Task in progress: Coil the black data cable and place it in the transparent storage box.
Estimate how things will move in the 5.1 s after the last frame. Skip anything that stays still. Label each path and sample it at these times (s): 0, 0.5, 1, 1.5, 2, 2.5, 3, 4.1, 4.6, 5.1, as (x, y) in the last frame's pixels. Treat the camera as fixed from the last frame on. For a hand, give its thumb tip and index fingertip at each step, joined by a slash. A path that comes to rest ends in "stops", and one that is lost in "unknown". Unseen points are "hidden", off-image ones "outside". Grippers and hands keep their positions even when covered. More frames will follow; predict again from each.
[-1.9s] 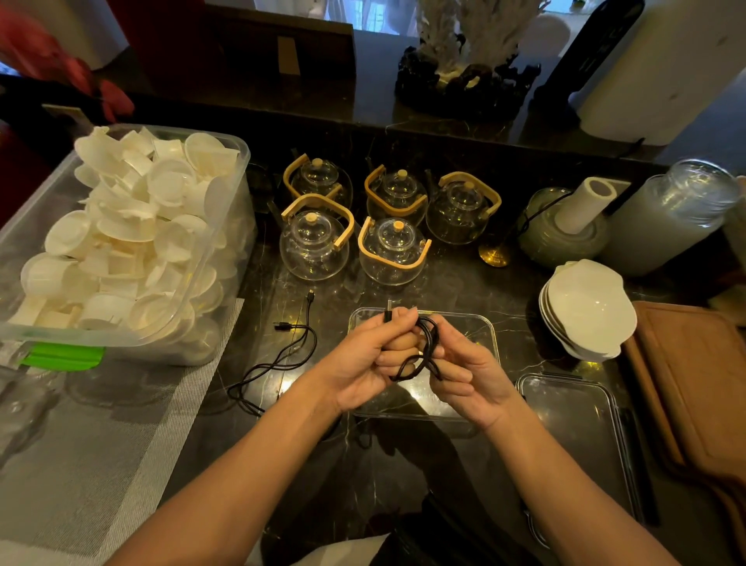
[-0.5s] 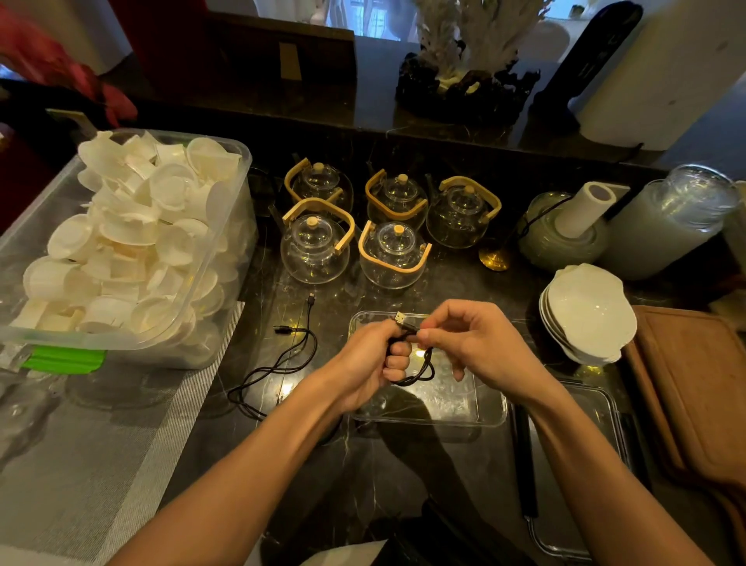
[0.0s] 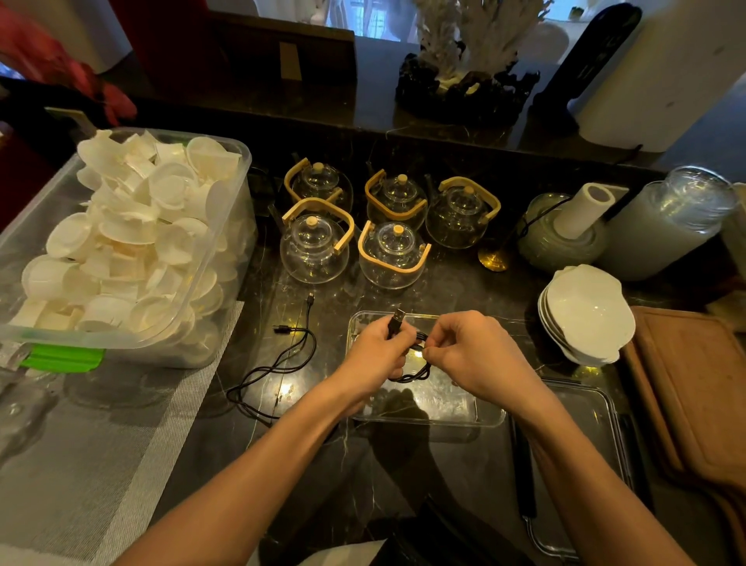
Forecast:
black data cable: (411, 350) (412, 349) (410, 347) (405, 359) (421, 367) (428, 355) (428, 354) (427, 360) stops
left hand: (414, 332)/(414, 337) (415, 329)/(413, 339) (413, 323)/(407, 329) (408, 337)/(406, 344) (415, 341)/(433, 357) (420, 338)/(431, 345) (422, 345)/(420, 360) (406, 348)/(408, 346) (417, 368)/(415, 353) (410, 358)/(407, 357)
right hand: (426, 348)/(429, 355) (424, 338)/(426, 331) (413, 335)/(417, 323) (412, 339)/(412, 350) (423, 328)/(420, 349) (438, 348)/(438, 343) (440, 350)/(438, 349) (442, 357)/(446, 364) (444, 359)/(443, 359) (443, 347)/(441, 340)

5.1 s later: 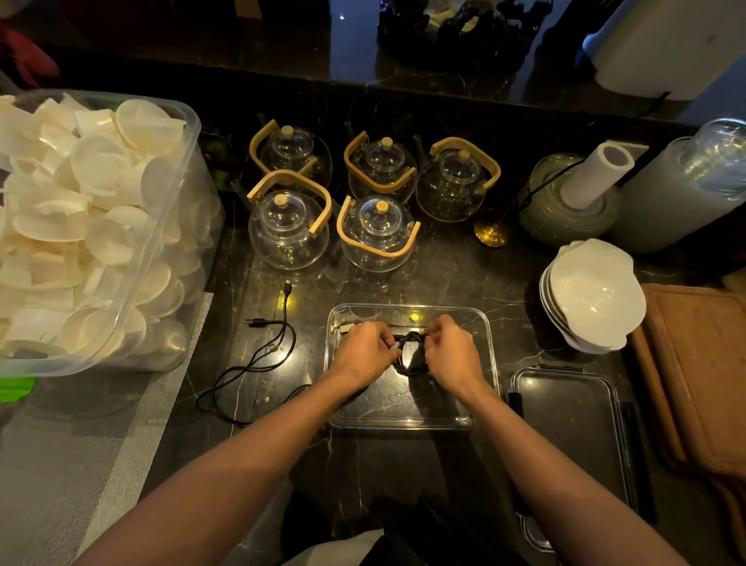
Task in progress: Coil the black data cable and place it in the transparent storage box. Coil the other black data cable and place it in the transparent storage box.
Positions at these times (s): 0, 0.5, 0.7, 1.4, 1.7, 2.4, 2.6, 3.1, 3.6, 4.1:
black data cable: (247, 369) (247, 369) (247, 369) (266, 383) (252, 394) (266, 392) (280, 379) (293, 412) (293, 412) (305, 410)
left hand: (398, 350)/(394, 350) (396, 339)/(400, 344) (382, 318)/(384, 324) (266, 418)/(252, 399) (263, 436)/(254, 418) (236, 392)/(222, 408) (248, 378)/(239, 405) (258, 329)/(267, 368) (258, 288)/(276, 306) (312, 263)/(360, 293)
right hand: (434, 337)/(432, 329) (434, 348)/(431, 352) (439, 354)/(435, 360) (311, 404)/(313, 415) (285, 438)/(275, 414) (265, 347)/(259, 368) (302, 303)/(292, 324) (315, 458)/(343, 487) (332, 428)/(347, 428) (285, 379)/(286, 425)

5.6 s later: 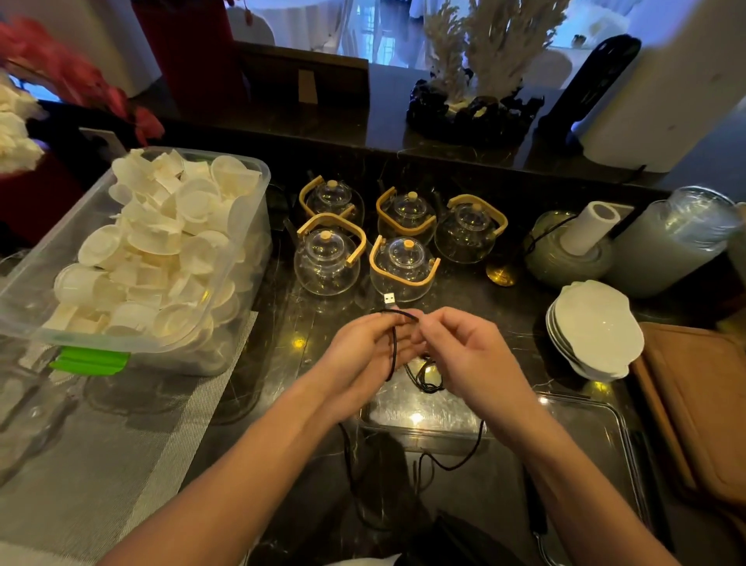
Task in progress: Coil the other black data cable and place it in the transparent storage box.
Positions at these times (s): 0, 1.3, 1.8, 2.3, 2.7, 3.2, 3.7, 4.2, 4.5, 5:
black data cable: (402, 362) (408, 355) (431, 354) (407, 365) (408, 330) (449, 372) (415, 335) (435, 361) (431, 363) (426, 350)
left hand: (400, 313)/(423, 317) (400, 300)/(416, 324) (441, 321)/(443, 351) (423, 340)/(426, 373) (413, 281)/(426, 295) (457, 364)/(442, 387) (415, 287)/(436, 303) (431, 313)/(425, 337) (432, 318)/(433, 341) (414, 305)/(429, 330)
right hand: (421, 321)/(410, 343) (422, 336)/(415, 363) (432, 318)/(455, 342) (444, 290)/(454, 314) (405, 365)/(411, 405) (436, 309)/(465, 339) (415, 362)/(417, 397) (438, 354)/(421, 358) (430, 354)/(426, 359) (438, 344)/(433, 353)

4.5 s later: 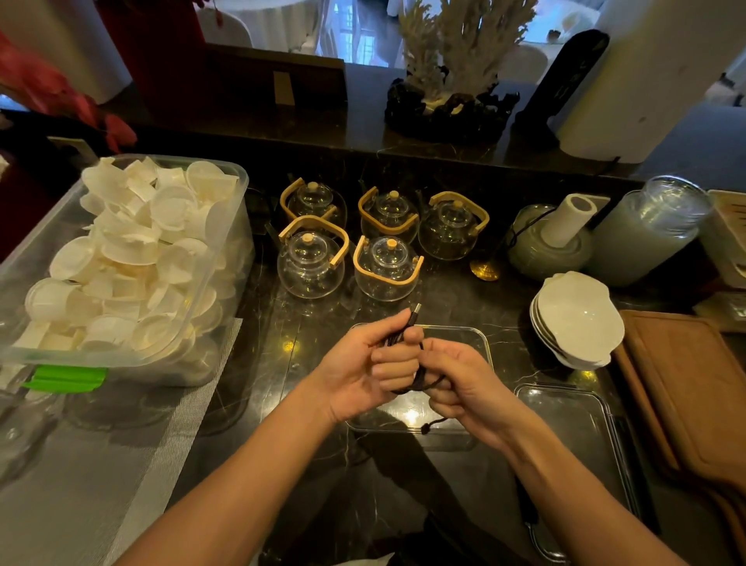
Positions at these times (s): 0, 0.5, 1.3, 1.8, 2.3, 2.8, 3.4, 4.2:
black data cable: (415, 362) (410, 349) (423, 360) (412, 355) (391, 334) (402, 344) (402, 355) (396, 352)
left hand: (413, 317)/(415, 340) (396, 305)/(411, 329) (410, 322)/(415, 347) (396, 326)/(404, 343) (368, 306)/(376, 316) (380, 305)/(390, 318) (388, 317)/(398, 334) (383, 328)/(385, 341)
right hand: (413, 353)/(411, 358) (422, 343)/(418, 352) (435, 349)/(464, 356) (430, 303)/(420, 311) (494, 302)/(452, 289) (413, 337)/(405, 342) (388, 349)/(399, 326) (467, 291)/(460, 290)

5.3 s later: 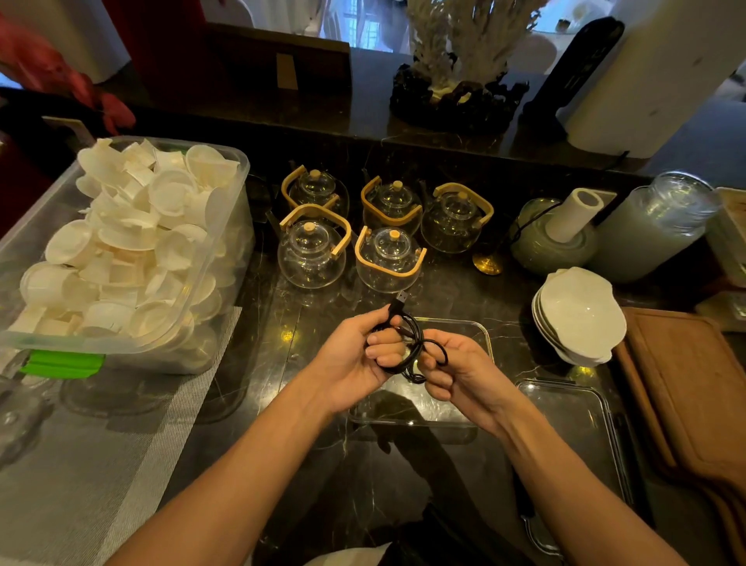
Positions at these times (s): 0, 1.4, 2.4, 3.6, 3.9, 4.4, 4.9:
black data cable: (408, 344) (413, 354) (405, 362) (404, 386) (409, 390) (407, 364) (407, 364)
left hand: (396, 309)/(400, 324) (409, 316)/(415, 333) (399, 323)/(407, 342) (393, 306)/(419, 369) (405, 306)/(443, 371) (396, 332)/(409, 342) (403, 322)/(405, 337)
right hand: (417, 347)/(400, 343) (420, 339)/(412, 356) (401, 353)/(410, 334) (396, 351)/(396, 347) (405, 345)/(402, 355) (425, 336)/(418, 342) (420, 331)/(418, 330)

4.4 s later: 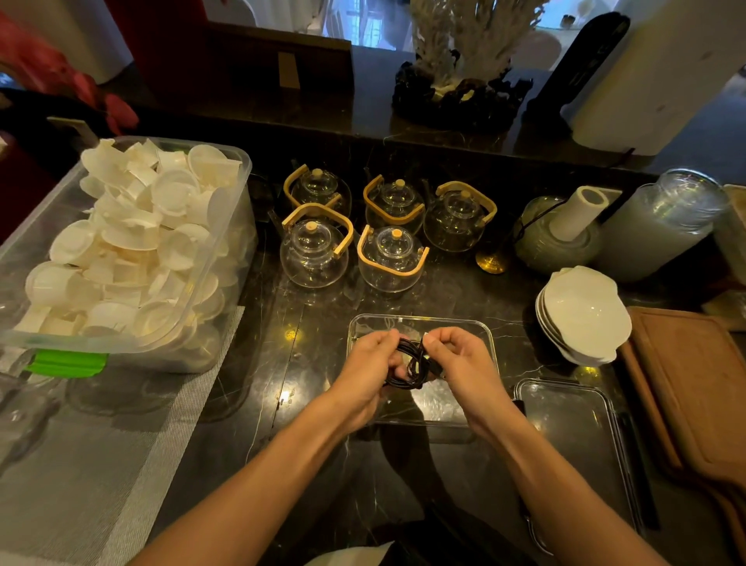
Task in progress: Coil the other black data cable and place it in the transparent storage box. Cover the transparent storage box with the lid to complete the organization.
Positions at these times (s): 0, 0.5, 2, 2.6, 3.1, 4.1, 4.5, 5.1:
black data cable: (409, 364) (409, 364) (383, 392) (392, 394) stops
transparent lid with black clips: (578, 461) (578, 461) (578, 461) (578, 461) (574, 464) (614, 462) (719, 381) (430, 355)
left hand: (398, 332)/(411, 342) (405, 322)/(407, 337) (370, 365)/(373, 356) (477, 355)/(470, 363) (554, 478)/(531, 465) (612, 460)/(606, 476) (587, 321)/(556, 303) (362, 327)/(361, 341)
right hand: (427, 336)/(420, 342) (422, 331)/(420, 330) (394, 383)/(407, 396) (524, 356)/(523, 371) (588, 524)/(599, 502) (646, 554)/(650, 521) outside (507, 329)/(503, 336)

